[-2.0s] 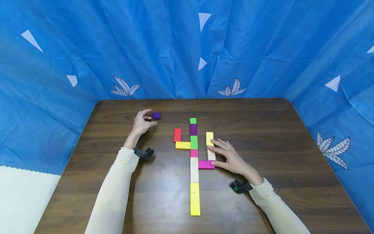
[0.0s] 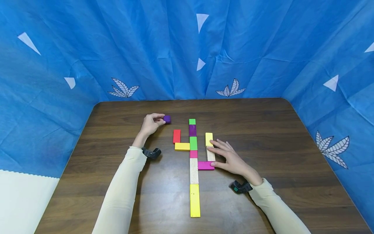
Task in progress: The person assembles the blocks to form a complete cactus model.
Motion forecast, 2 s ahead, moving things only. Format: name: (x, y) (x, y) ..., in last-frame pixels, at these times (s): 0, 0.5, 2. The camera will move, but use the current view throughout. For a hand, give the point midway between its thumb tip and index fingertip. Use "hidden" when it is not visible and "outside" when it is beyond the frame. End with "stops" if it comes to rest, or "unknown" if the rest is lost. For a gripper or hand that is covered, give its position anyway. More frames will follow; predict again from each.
small purple square block: (167, 120) (174, 123) (176, 126)
left hand: (163, 119) (171, 123) (172, 127)

